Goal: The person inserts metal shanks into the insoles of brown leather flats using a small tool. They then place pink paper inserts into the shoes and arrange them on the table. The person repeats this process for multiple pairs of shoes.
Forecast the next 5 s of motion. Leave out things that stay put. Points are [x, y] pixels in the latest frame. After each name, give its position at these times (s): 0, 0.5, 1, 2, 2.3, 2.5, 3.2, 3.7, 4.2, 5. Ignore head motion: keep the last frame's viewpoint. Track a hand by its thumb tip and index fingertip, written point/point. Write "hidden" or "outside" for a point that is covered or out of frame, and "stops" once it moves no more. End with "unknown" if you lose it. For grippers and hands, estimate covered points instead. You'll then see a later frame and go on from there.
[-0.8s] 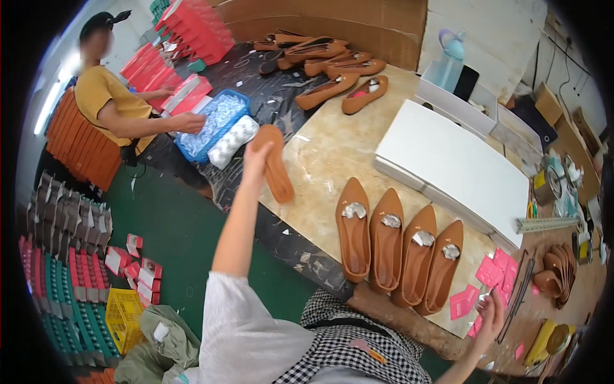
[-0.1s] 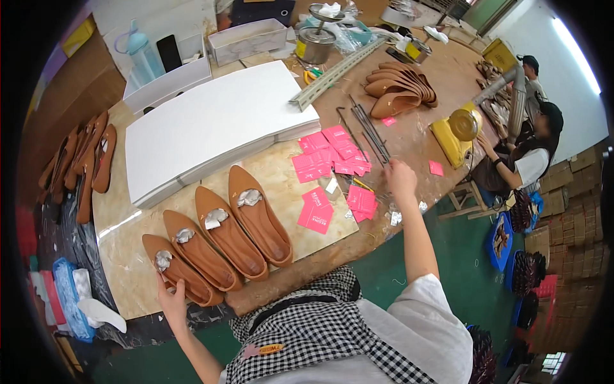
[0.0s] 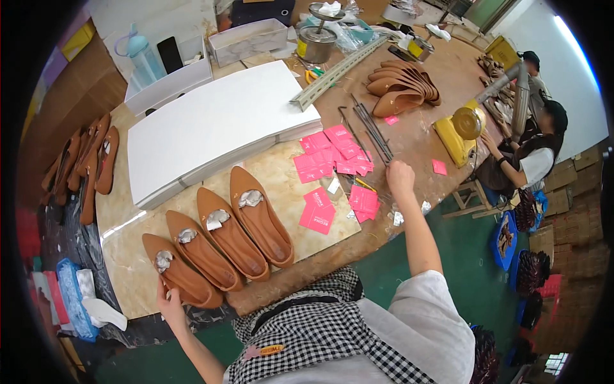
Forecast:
brown leather flat: [180, 272] [191, 227] [189, 233] [151, 284] stops
brown leather flat: [202, 252] [202, 252] [202, 252] [197, 260] [187, 233] [188, 228] [197, 243] [166, 255] [171, 265] [171, 265]
brown leather flat: [231, 235] [231, 235] [231, 235] [231, 235] [231, 235] [231, 235] [231, 235] [231, 235] [224, 241] [213, 228]
thin dark metal shank: [378, 147] [329, 156] [208, 222] [162, 281] [152, 295] stops
thin dark metal shank: hidden hidden hidden [396, 147] [243, 214] [213, 225] [200, 227] hidden hidden [170, 274]
thin dark metal shank: hidden hidden hidden hidden hidden hidden hidden [363, 119] [360, 132] [210, 217]
left hand: [171, 287]/[159, 274] [175, 246]/[200, 227] [176, 259]/[194, 231] [185, 272]/[170, 256] [178, 246]/[192, 231] [179, 248]/[191, 232] [178, 276]/[191, 247] [173, 263]/[154, 252] [210, 250]/[232, 242] [211, 255]/[216, 241]
right hand: [389, 165]/[391, 166] [333, 185]/[336, 158] [224, 253]/[213, 231] [397, 160]/[399, 160] [269, 238]/[254, 212] [238, 257]/[224, 237] [207, 255]/[196, 233] [371, 146]/[367, 142] [363, 162]/[364, 155] [220, 241]/[216, 224]

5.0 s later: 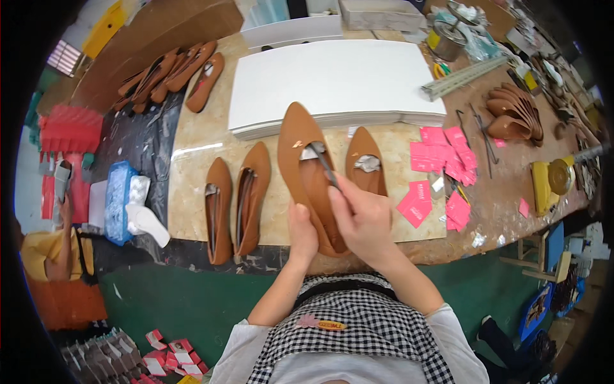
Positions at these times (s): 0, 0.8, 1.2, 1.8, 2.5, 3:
brown leather flat: [312, 178] [282, 199] stops
brown leather flat: [366, 169] [373, 183] [353, 183] [312, 174] [313, 184] [315, 178]
thin dark metal shank: [325, 166] hidden hidden hidden [284, 213] [284, 213]
thin dark metal shank: hidden [494, 155] [515, 203] [338, 189] [330, 173] [333, 176]
left hand: [302, 204]/[309, 191] [342, 197]/[335, 173] [323, 192]/[344, 193] [286, 192]/[298, 178] [305, 209]/[306, 181] [332, 205]/[317, 181]
right hand: [330, 193]/[331, 175] [506, 175]/[505, 174] [513, 210]/[515, 208] [352, 211]/[345, 191] [340, 188]/[338, 171] [337, 192]/[336, 170]

